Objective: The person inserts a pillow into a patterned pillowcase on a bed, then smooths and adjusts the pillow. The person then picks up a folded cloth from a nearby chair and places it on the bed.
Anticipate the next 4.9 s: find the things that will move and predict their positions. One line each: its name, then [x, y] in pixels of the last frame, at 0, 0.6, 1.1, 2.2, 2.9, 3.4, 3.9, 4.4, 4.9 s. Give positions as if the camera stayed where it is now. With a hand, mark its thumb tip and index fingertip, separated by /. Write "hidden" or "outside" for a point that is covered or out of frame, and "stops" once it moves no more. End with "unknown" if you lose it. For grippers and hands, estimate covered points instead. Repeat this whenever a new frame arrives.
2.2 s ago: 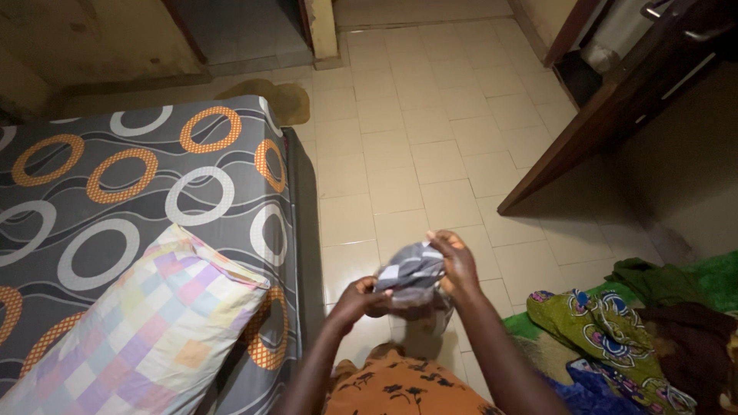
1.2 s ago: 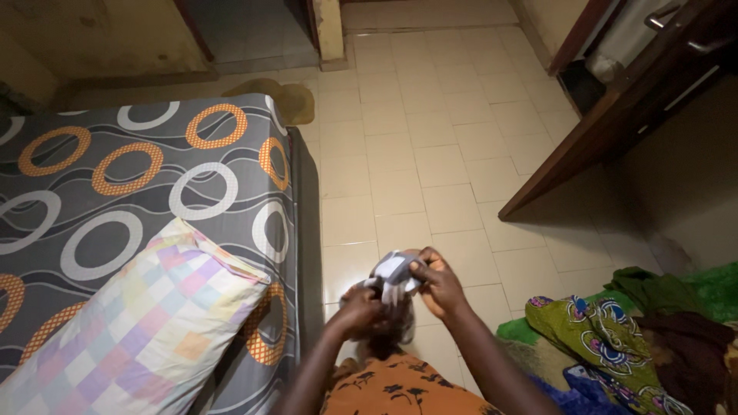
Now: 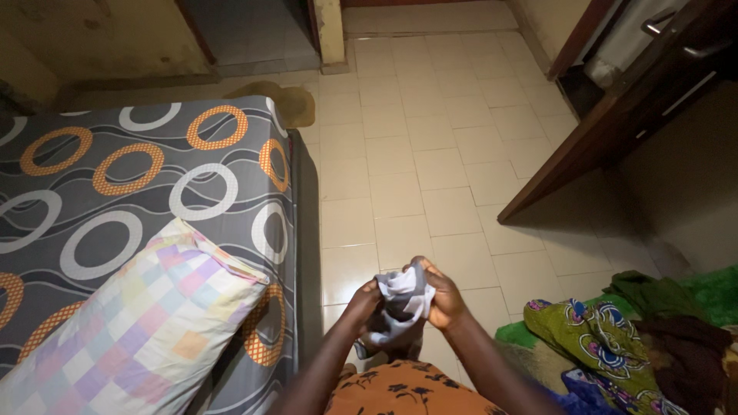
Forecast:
grey ring-patterned pillowcase: [400, 307] [390, 292] [398, 286] [406, 297] [396, 295] [401, 297] [387, 292] [385, 294] [410, 288]
left hand: [387, 288]/[395, 285] [320, 251]/[324, 249] [319, 269]/[321, 271] [384, 275]/[382, 284] [386, 276]/[386, 275] [387, 282]/[398, 290] [377, 275]/[393, 279] [384, 279]/[390, 278] [376, 274]/[368, 255]
right hand: [425, 265]/[415, 264] [450, 273]/[454, 268] [469, 261]/[473, 258] [420, 254]/[425, 247] [419, 263]/[410, 267] [408, 267]/[420, 256] [404, 291]/[399, 277] [409, 284]/[409, 278] [449, 267]/[444, 268]

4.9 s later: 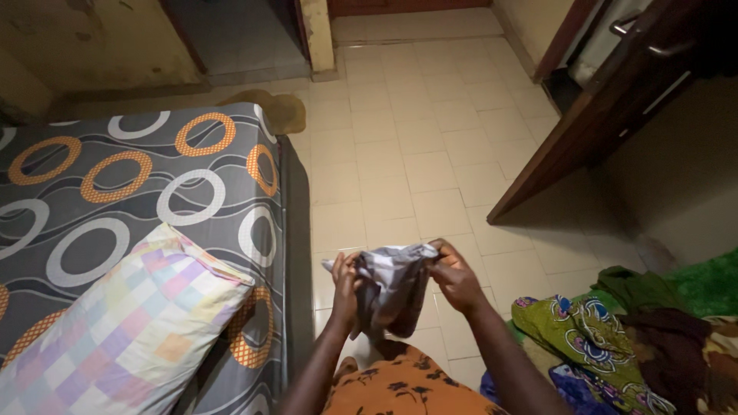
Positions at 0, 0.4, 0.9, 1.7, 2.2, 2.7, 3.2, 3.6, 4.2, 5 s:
grey ring-patterned pillowcase: [390, 284] [450, 313] [481, 329] [517, 222] [490, 285] [437, 266] [419, 235] [385, 228] [220, 210] [167, 209]
left hand: [357, 272]/[350, 253] [411, 297]/[403, 284] [431, 287]/[435, 292] [407, 265]/[409, 260] [403, 271]/[404, 270] [409, 300]/[396, 272] [340, 320]/[333, 316] [285, 318]/[281, 316] [148, 271]/[159, 263] [117, 228]/[106, 218]
right hand: [426, 262]/[421, 263] [513, 267]/[500, 263] [535, 270]/[524, 265] [540, 234]/[538, 226] [499, 279]/[500, 277] [452, 245]/[443, 245] [472, 199]/[459, 175] [457, 153]/[454, 137] [269, 137]/[271, 131] [118, 150]/[123, 122]

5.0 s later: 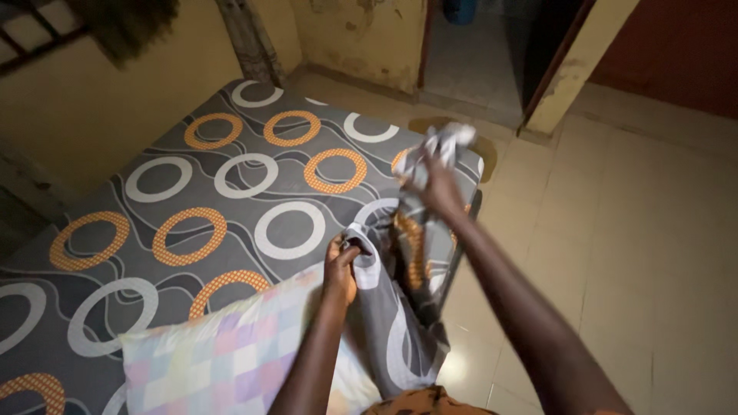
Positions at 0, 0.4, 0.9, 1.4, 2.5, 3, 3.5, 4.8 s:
grey ring-patterned pillowcase: [409, 259] [411, 246] [421, 252] [425, 257] [431, 229] [430, 230] [429, 223] [419, 227]
pastel checkered pillow: [244, 360] [244, 360] [244, 360] [244, 360] [244, 360] [273, 349] [275, 345] [295, 329]
left hand: [357, 250]/[350, 232] [380, 241]/[379, 222] [396, 248]/[388, 224] [408, 235]/[405, 230] [381, 221]/[378, 223] [368, 234]/[372, 227] [369, 233]/[365, 231] [377, 255]/[378, 254]
right hand: [406, 188]/[421, 162] [409, 271]/[413, 268] [449, 232]/[446, 236] [449, 261]/[452, 246] [375, 276]/[380, 281] [361, 297]/[358, 300] [381, 301]/[378, 294] [383, 269]/[379, 259]

